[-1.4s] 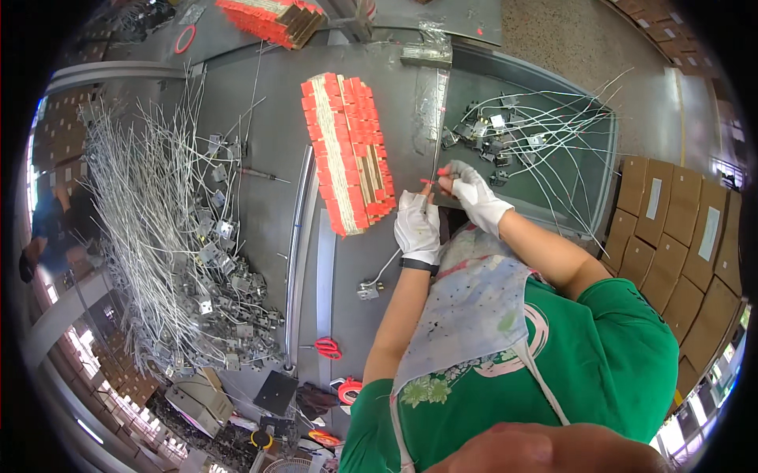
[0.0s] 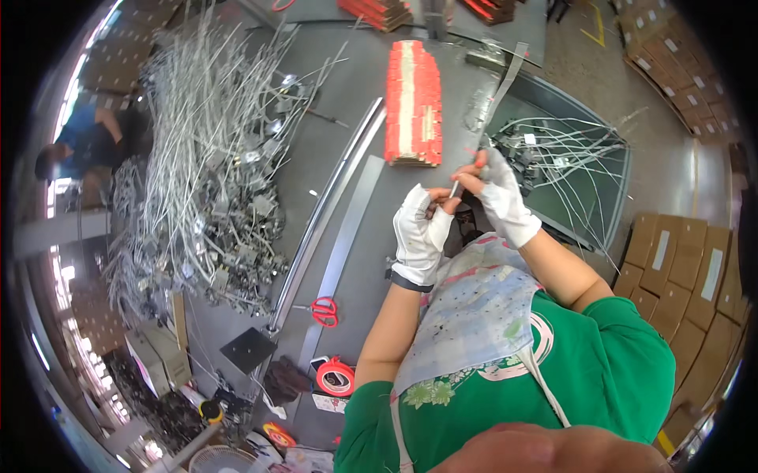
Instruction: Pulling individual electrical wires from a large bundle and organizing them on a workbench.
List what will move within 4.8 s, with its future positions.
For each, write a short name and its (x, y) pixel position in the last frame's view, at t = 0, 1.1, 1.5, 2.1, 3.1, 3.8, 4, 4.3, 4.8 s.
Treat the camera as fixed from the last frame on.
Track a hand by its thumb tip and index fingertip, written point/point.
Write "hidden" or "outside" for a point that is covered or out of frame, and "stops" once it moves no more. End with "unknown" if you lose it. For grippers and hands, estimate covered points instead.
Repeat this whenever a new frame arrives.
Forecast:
white wire with metal switch box: hidden (259, 176) (372, 262) (392, 227) (464, 184) (464, 170) (449, 175) (527, 157) hidden
white wire with metal switch box: hidden hidden (308, 229) (308, 229) (308, 229) (308, 229) (308, 229) (308, 229) (326, 225)
left hand: (451, 202)/(447, 194) (276, 185)/(263, 180) (423, 287)/(406, 273) (392, 285)/(379, 271) (464, 187)/(463, 175) (448, 193)/(452, 183) (445, 190)/(449, 178) (423, 210)/(409, 185) (378, 258)/(364, 244)
right hand: (465, 177)/(477, 164) (494, 173)/(496, 167) (348, 254)/(351, 226) (410, 117)/(398, 116) (480, 159)/(477, 165) (473, 154)/(465, 151) (467, 167)/(464, 156) (550, 133)/(544, 128) (429, 210)/(421, 196)

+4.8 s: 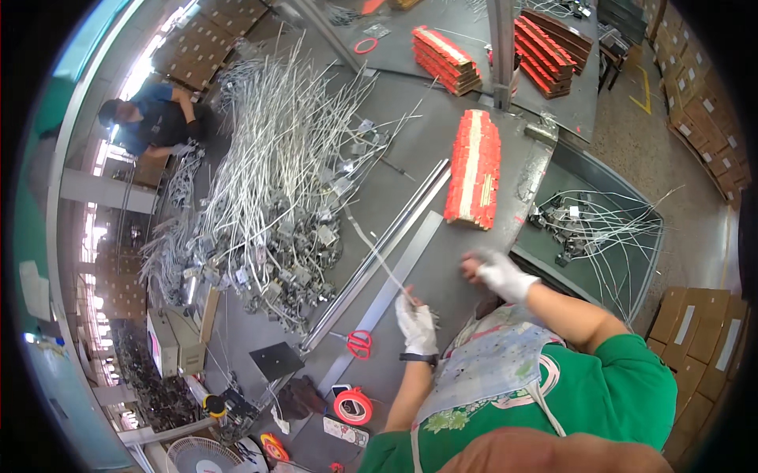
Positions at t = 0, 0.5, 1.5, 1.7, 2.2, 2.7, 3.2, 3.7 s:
white wire with metal switch box: (383, 261) (467, 277) (491, 247) (502, 246) (508, 230) (497, 229) (514, 221) (518, 235)
left hand: (422, 300)/(412, 286) (463, 299)/(454, 278) (487, 264)/(486, 251) (497, 257)/(495, 248) (504, 244)/(505, 232) (508, 250)/(509, 247) (522, 241)/(520, 239) (513, 248)/(514, 239)
right hand: (477, 264)/(472, 251) (513, 185)/(504, 186) (529, 168)/(524, 162) (529, 181)/(525, 183) (527, 177)/(523, 177) (489, 178)/(486, 188) (513, 178)/(512, 182) (530, 223)/(533, 222)

